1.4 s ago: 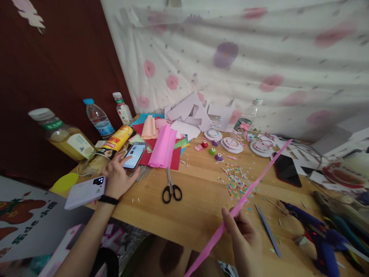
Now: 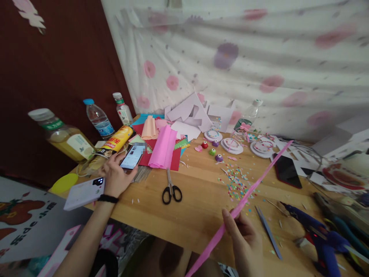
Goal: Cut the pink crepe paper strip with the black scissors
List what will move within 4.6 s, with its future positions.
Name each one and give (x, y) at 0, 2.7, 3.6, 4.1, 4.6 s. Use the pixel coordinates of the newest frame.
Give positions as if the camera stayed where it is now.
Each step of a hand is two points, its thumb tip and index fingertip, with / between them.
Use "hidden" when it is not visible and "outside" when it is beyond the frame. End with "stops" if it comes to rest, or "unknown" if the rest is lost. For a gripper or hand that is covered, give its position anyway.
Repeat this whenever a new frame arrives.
left hand: (135, 165)/(125, 155) (134, 166)/(125, 155) (133, 170)/(127, 171) (135, 171)/(131, 167) (134, 170)/(129, 168)

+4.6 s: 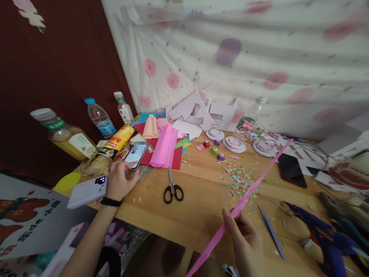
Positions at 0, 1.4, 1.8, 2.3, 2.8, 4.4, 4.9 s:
left hand: (136, 169)/(131, 167) (135, 169)/(129, 169) (136, 170)/(132, 166) (136, 170)/(131, 165) (137, 169)/(130, 162) (133, 165)/(123, 157) (133, 168)/(124, 167)

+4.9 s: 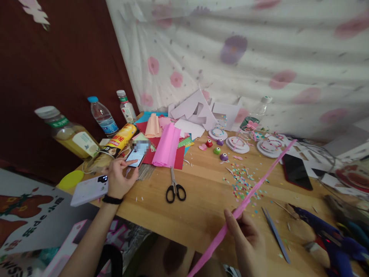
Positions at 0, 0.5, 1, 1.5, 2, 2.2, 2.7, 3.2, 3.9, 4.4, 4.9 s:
left hand: (136, 166)/(127, 165) (138, 167)/(130, 164) (138, 168)/(130, 165) (139, 168)/(132, 165) (137, 167)/(131, 164) (137, 167)/(131, 164) (138, 167)/(130, 162) (140, 167)/(133, 161) (137, 165)/(126, 161) stops

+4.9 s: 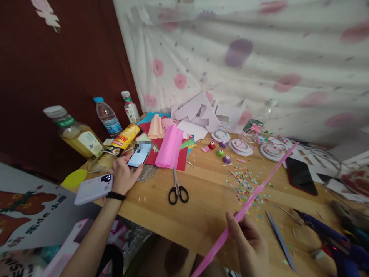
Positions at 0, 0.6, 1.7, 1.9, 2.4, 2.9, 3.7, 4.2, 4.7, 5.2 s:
left hand: (140, 165)/(130, 160) (142, 165)/(130, 160) (144, 166)/(130, 161) (144, 166)/(129, 160) (140, 172)/(132, 168) (143, 169)/(133, 164) (141, 166)/(130, 160) (142, 166)/(132, 161) (141, 165)/(131, 160) (140, 167)/(132, 164)
right hand: (226, 214)/(225, 222) (226, 213)/(226, 221) (224, 215)/(223, 218) (225, 214)/(224, 220) (228, 218)/(228, 227) (226, 218)/(227, 230) (227, 218)/(227, 231) (224, 216)/(226, 230) stops

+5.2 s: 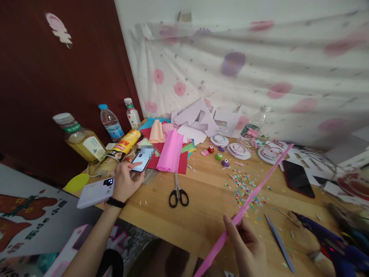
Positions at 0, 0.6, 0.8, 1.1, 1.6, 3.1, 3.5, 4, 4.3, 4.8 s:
pink crepe paper strip: (243, 211) (245, 211) (246, 212) (258, 213) (255, 212) (252, 212) (252, 212) (251, 211) (249, 211) (251, 214)
left hand: (142, 170)/(134, 168) (142, 169)/(133, 165) (143, 169)/(132, 163) (143, 169)/(133, 163) (140, 170)/(130, 165) (141, 171)/(132, 167) (140, 172)/(132, 167) (143, 169)/(132, 162) (141, 167)/(130, 161) (137, 174)/(141, 171)
right hand: (224, 217)/(225, 230) (226, 217)/(227, 230) (227, 218)/(227, 229) (233, 222)/(233, 234) (232, 220)/(232, 233) (228, 219)/(227, 227) (228, 220)/(229, 231) (227, 219)/(228, 233) (226, 218)/(226, 229) (229, 220)/(229, 231)

